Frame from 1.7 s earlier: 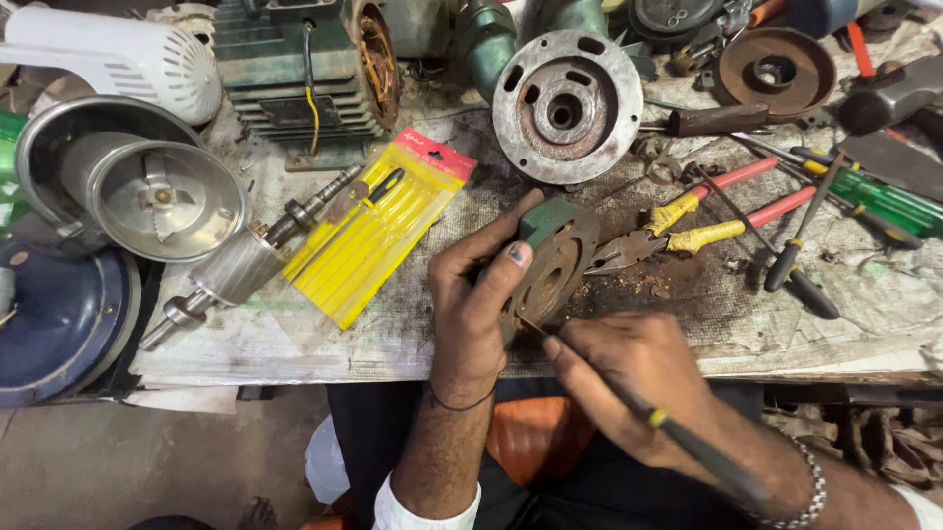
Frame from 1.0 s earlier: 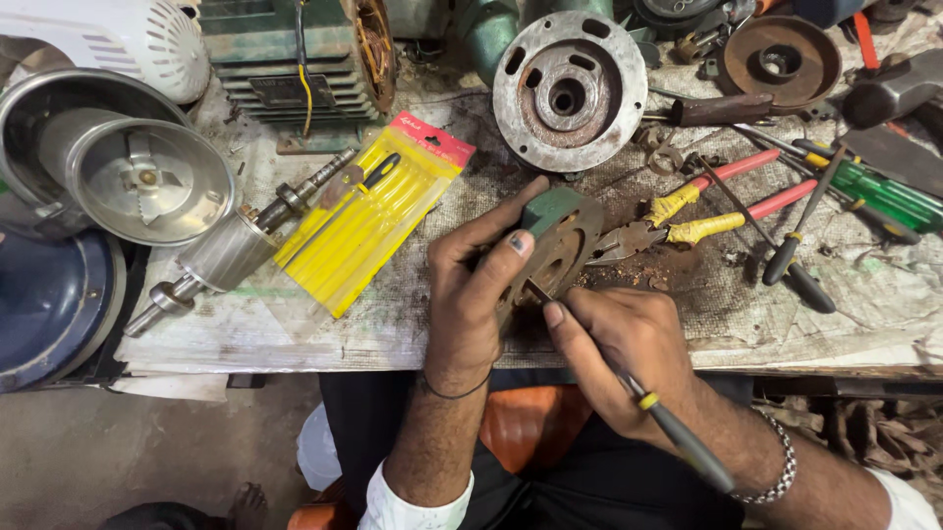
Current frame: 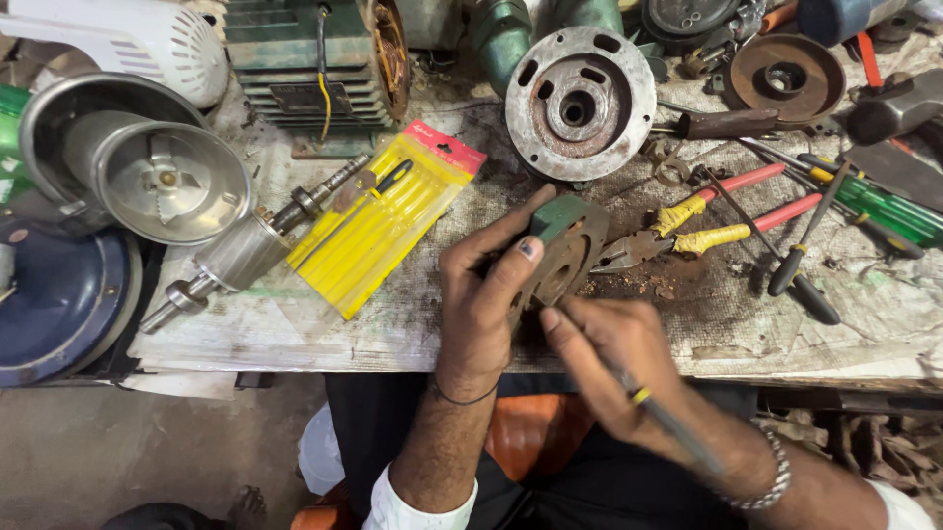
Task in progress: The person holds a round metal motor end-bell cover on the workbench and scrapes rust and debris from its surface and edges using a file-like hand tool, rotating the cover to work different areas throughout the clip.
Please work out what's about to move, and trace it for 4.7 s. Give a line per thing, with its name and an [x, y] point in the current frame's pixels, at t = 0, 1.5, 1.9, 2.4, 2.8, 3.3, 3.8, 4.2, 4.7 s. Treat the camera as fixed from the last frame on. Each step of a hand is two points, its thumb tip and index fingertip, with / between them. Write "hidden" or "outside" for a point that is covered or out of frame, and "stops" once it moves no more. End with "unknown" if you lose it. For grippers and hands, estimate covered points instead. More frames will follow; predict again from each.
needle file with grey and yellow handle: [632, 386] [643, 373] [640, 374] [671, 373] [641, 378] [647, 372] [646, 378] stops
left hand: [536, 243]/[551, 191] [507, 246]/[549, 191] [510, 247]/[549, 190] [524, 254]/[561, 196] [513, 250]/[550, 192] [513, 248]/[550, 196] [507, 246]/[546, 194] [504, 248]/[539, 196] [497, 250]/[536, 198]
right hand: [554, 320]/[578, 344] [557, 318]/[591, 342] [554, 321]/[578, 336] [574, 305]/[606, 334] [559, 316]/[588, 340] [563, 313]/[593, 342] [565, 311]/[595, 338] [561, 317]/[594, 349] [566, 318]/[587, 346]

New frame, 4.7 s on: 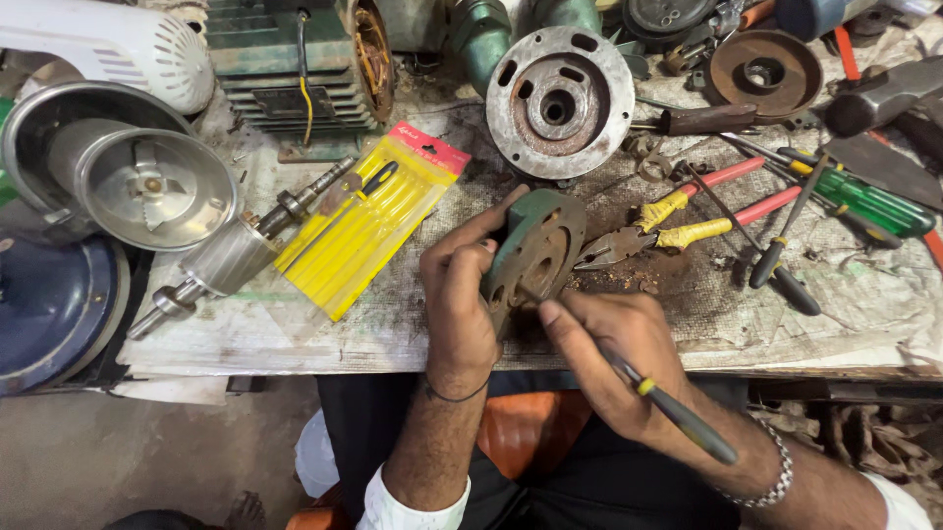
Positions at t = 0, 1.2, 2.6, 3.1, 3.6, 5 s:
needle file with grey and yellow handle: [634, 377] [637, 376] [612, 382] [616, 384] [627, 373] [640, 379]
right hand: [554, 315]/[576, 342] [546, 324]/[569, 347] [540, 325]/[567, 344] [542, 327]/[564, 343] [540, 328]/[561, 345] [564, 312]/[586, 336]

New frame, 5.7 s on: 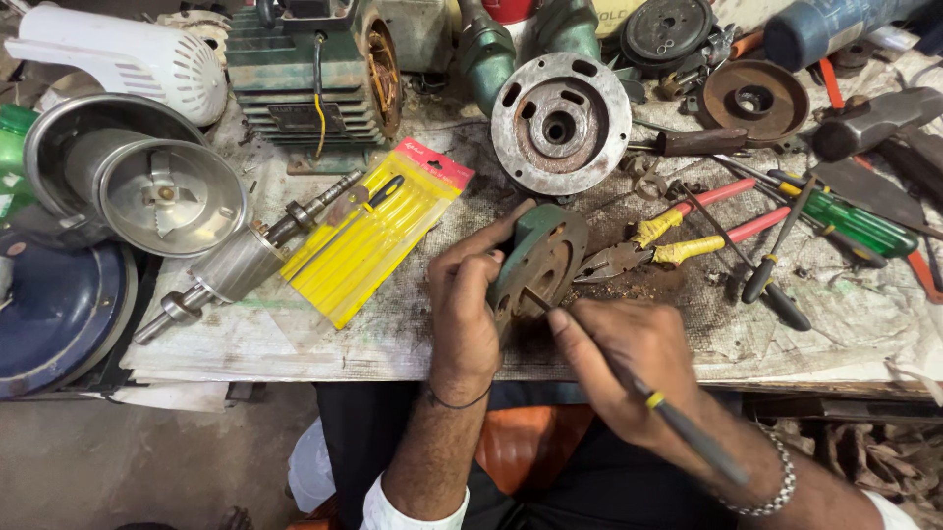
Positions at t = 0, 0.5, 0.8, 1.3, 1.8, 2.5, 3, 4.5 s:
needle file with grey and yellow handle: [641, 389] [632, 382] [631, 383] [640, 385] [636, 388] [638, 380] [625, 386] [654, 340]
left hand: [492, 258]/[524, 211] [489, 261]/[524, 212] [488, 260]/[523, 211] [494, 263]/[530, 213] [491, 266]/[527, 213] [487, 267]/[522, 215] [479, 265]/[517, 212] [507, 244]/[519, 217]
right hand: [556, 322]/[583, 348] [544, 333]/[573, 354] [548, 331]/[571, 353] [561, 318]/[584, 353] [549, 333]/[578, 360] [546, 333]/[574, 358] [545, 336]/[573, 361] [574, 282]/[589, 333]

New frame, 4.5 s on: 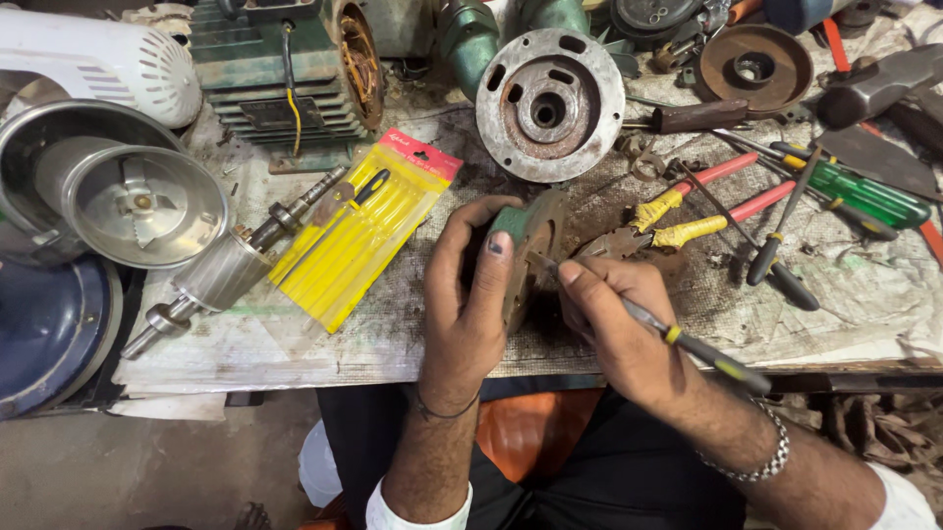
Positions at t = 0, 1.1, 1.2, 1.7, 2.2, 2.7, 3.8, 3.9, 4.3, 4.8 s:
round rusty green motor end cover: [528, 258] [537, 254] [542, 251] [550, 256] [544, 254] [538, 261] [529, 253] stops
needle file with grey and yellow handle: [657, 325] [698, 319] [704, 314] [717, 327] [687, 288] [688, 333] [619, 407] [611, 400] [630, 401] [623, 410]
left hand: [500, 235]/[512, 206] [509, 237]/[524, 207] [522, 242]/[534, 213] [533, 248]/[543, 215] [527, 244]/[537, 212] [512, 239]/[535, 212] [494, 226]/[515, 199] stops
right hand: [573, 269]/[590, 321] [605, 273]/[618, 325] [609, 263]/[621, 319] [622, 268]/[629, 322] [608, 260]/[637, 315] [600, 281]/[610, 337] [550, 361]/[576, 358] [546, 359]/[566, 353] [534, 367]/[570, 375] [536, 359]/[558, 349]

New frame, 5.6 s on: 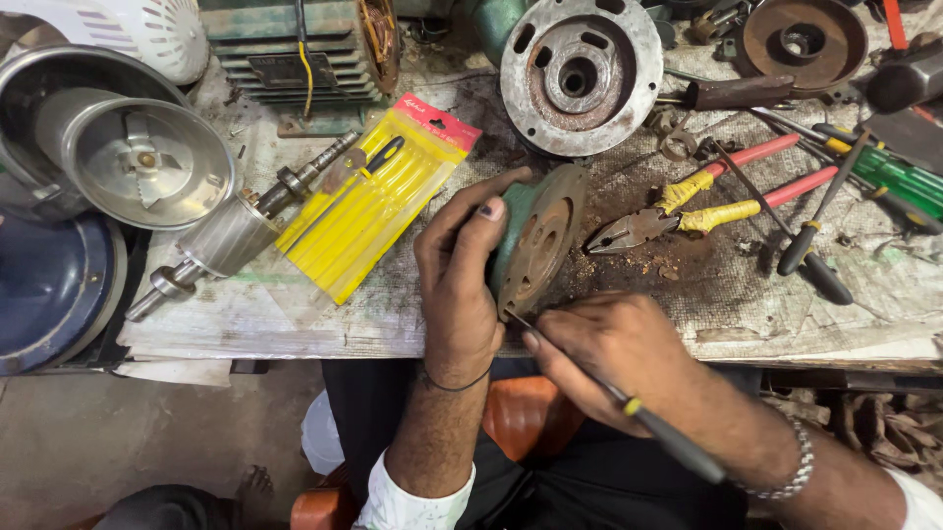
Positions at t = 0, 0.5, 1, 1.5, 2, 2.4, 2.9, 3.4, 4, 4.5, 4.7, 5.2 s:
needle file with grey and yellow handle: [617, 395] [619, 396] [608, 402] [634, 380] [637, 389] [613, 433] [614, 404] [638, 346] [643, 349] [645, 349] [649, 350] [635, 355]
left hand: [494, 205]/[521, 178] [492, 203]/[515, 174] [490, 196]/[513, 170] [501, 200]/[522, 171] [493, 204]/[515, 176] [484, 202]/[507, 174] [490, 201]/[511, 173] [484, 195]/[509, 168] [534, 209]/[537, 171] stops
right hand: [536, 350]/[561, 352] [539, 350]/[569, 352] [540, 346]/[568, 342] [548, 345]/[581, 355] [532, 355]/[560, 357] [539, 382]/[556, 372] [549, 358]/[567, 349] [571, 291]/[585, 286] [579, 287]/[603, 291] [586, 285]/[609, 293] [579, 297]/[602, 302] [582, 294]/[608, 301]

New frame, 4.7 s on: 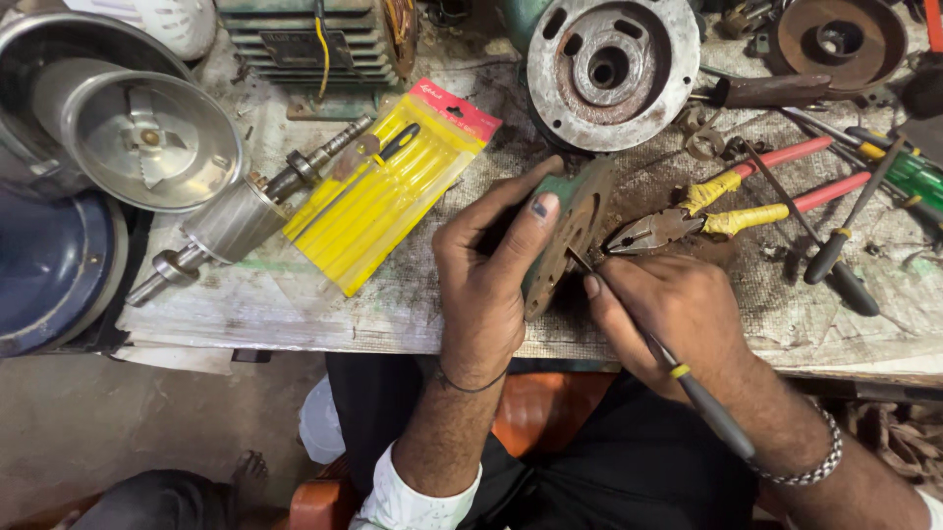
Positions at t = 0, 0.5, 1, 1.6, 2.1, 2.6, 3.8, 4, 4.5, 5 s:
round rusty green motor end cover: [567, 234] [567, 235] [568, 235] [572, 234] [569, 234] [556, 231] [563, 236] [558, 235] [547, 233] [570, 236]
needle file with grey and yellow handle: [662, 353] [647, 358] [630, 355] [634, 362] [616, 350] [612, 351] [603, 364] [608, 368] [622, 374] [647, 367]
left hand: [550, 203]/[556, 165] [548, 206]/[556, 167] [548, 203]/[555, 166] [554, 201]/[559, 164] [550, 200]/[555, 165] [523, 189]/[531, 157] [537, 202]/[542, 168] [531, 199]/[537, 165] [518, 194]/[526, 160] [554, 211]/[564, 178]
right hand: [591, 296]/[615, 303] [595, 293]/[621, 301] [585, 290]/[613, 292] [589, 287]/[621, 303] [581, 285]/[611, 293] [575, 293]/[609, 297] [568, 298]/[595, 297] [573, 300]/[603, 311] [574, 308]/[598, 314] [584, 303]/[611, 311]

